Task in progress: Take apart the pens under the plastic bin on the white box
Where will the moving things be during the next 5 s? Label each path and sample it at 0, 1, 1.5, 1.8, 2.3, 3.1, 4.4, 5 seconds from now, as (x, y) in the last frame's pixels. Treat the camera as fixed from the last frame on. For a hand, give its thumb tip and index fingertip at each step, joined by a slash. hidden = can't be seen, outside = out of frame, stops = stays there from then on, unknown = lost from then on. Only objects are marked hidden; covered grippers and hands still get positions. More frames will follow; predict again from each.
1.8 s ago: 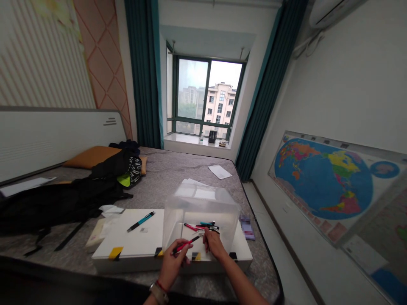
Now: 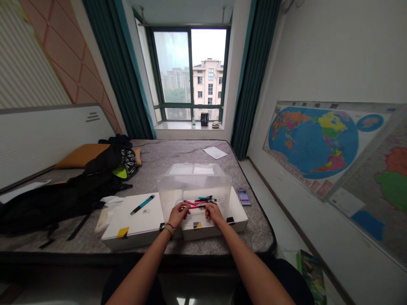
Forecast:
right hand: (206, 203)/(206, 210) (204, 206)/(205, 209) (205, 205)/(206, 209) (207, 203)/(207, 208) (210, 200)/(208, 202) (203, 205)/(204, 210) stops

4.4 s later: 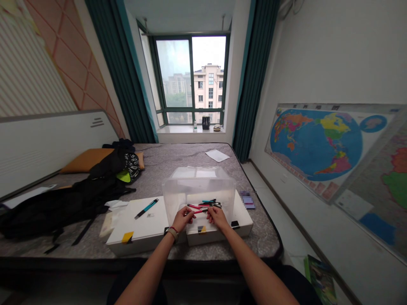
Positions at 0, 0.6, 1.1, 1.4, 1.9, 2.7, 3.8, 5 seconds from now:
left hand: (195, 211)/(192, 214) (195, 211)/(195, 213) (193, 209)/(196, 211) (197, 213)/(196, 211) (197, 213)/(195, 212) (200, 219)/(200, 209) (199, 216)/(199, 220) (199, 214)/(198, 218)
right hand: (209, 207)/(208, 213) (208, 209)/(208, 212) (207, 211)/(208, 210) (209, 208)/(210, 209) (209, 209)/(210, 209) (207, 211)/(207, 211) (207, 210)/(208, 210) (213, 206)/(214, 206)

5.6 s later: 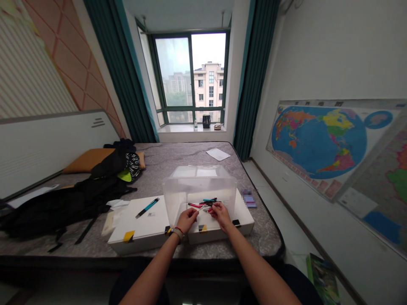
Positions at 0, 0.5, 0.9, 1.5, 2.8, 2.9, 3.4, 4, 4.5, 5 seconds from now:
left hand: (198, 212)/(198, 216) (198, 212)/(197, 216) (198, 211)/(197, 215) (200, 214)/(198, 210) (196, 209)/(196, 213) (197, 210)/(196, 214) (199, 213)/(196, 217) (200, 214)/(197, 220) (194, 207)/(197, 215) (192, 206)/(196, 213)
right hand: (213, 206)/(215, 206) (214, 205)/(215, 205) (214, 205)/(215, 204) (210, 209)/(210, 208) (209, 210)/(209, 202) (208, 210)/(208, 205) (203, 216)/(203, 214) (204, 215)/(203, 214) (212, 206)/(214, 206) (213, 204)/(216, 199)

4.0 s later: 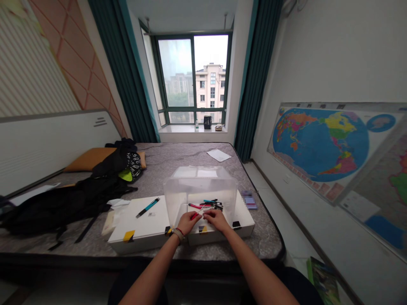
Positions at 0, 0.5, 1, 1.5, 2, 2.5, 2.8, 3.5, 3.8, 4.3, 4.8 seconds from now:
red pen with black grip: (193, 216) (191, 212) (191, 210) (194, 214) (197, 216) (187, 209) (188, 211) (185, 210) (189, 217) (189, 212) (187, 212)
left hand: (201, 215)/(197, 221) (195, 208)/(198, 216) (193, 206)/(197, 214) (199, 209)/(197, 216) (202, 214)/(197, 221) (190, 205)/(195, 210) (186, 204)/(194, 206) (189, 205)/(194, 210) (184, 204)/(193, 208) (194, 208)/(196, 210) (194, 209)/(194, 212)
right hand: (205, 215)/(204, 215) (213, 207)/(215, 207) (214, 205)/(217, 200) (205, 211)/(202, 215) (205, 212)/(202, 207) (206, 211)/(209, 200) (204, 213)/(205, 203) (205, 210)/(206, 208) (203, 213)/(203, 214) (201, 217)/(200, 220) (204, 211)/(205, 216)

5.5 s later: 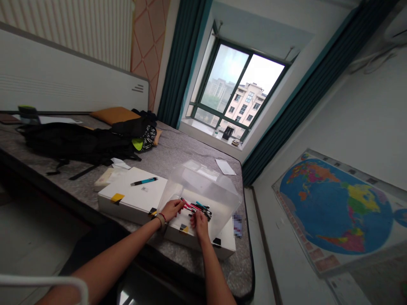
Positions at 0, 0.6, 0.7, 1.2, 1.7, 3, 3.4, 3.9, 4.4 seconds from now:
right hand: (197, 211)/(194, 216) (197, 211)/(193, 218) (196, 211)/(193, 219) (198, 211)/(195, 217) (199, 211)/(196, 217) (193, 201)/(191, 204) (199, 200)/(198, 201) (195, 200)/(196, 197) (185, 203)/(184, 205)

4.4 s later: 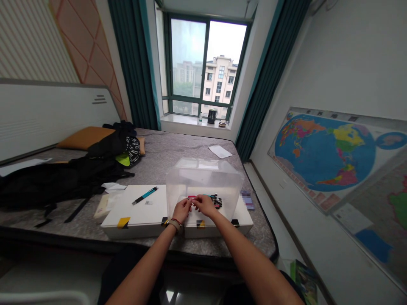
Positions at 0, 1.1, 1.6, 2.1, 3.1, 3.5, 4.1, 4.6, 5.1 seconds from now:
blue pen with black grip: (144, 196) (144, 196) (144, 196) (144, 196) (151, 192) (148, 194) (203, 207) (204, 204) (206, 205)
left hand: (192, 199)/(191, 207) (194, 201)/(190, 203) (192, 202)/(190, 201) (181, 231)/(184, 226) (152, 196)/(150, 195) (144, 206)/(142, 203) (203, 210)/(203, 207) (203, 206)/(202, 204) (204, 207)/(204, 206)
right hand: (193, 201)/(193, 203) (208, 206)/(204, 205) (209, 208)/(206, 208) (209, 209)/(206, 209) (205, 210)/(206, 212) (206, 210)/(206, 212) (211, 206)/(208, 208) (210, 201)/(210, 208) (211, 201)/(210, 209)

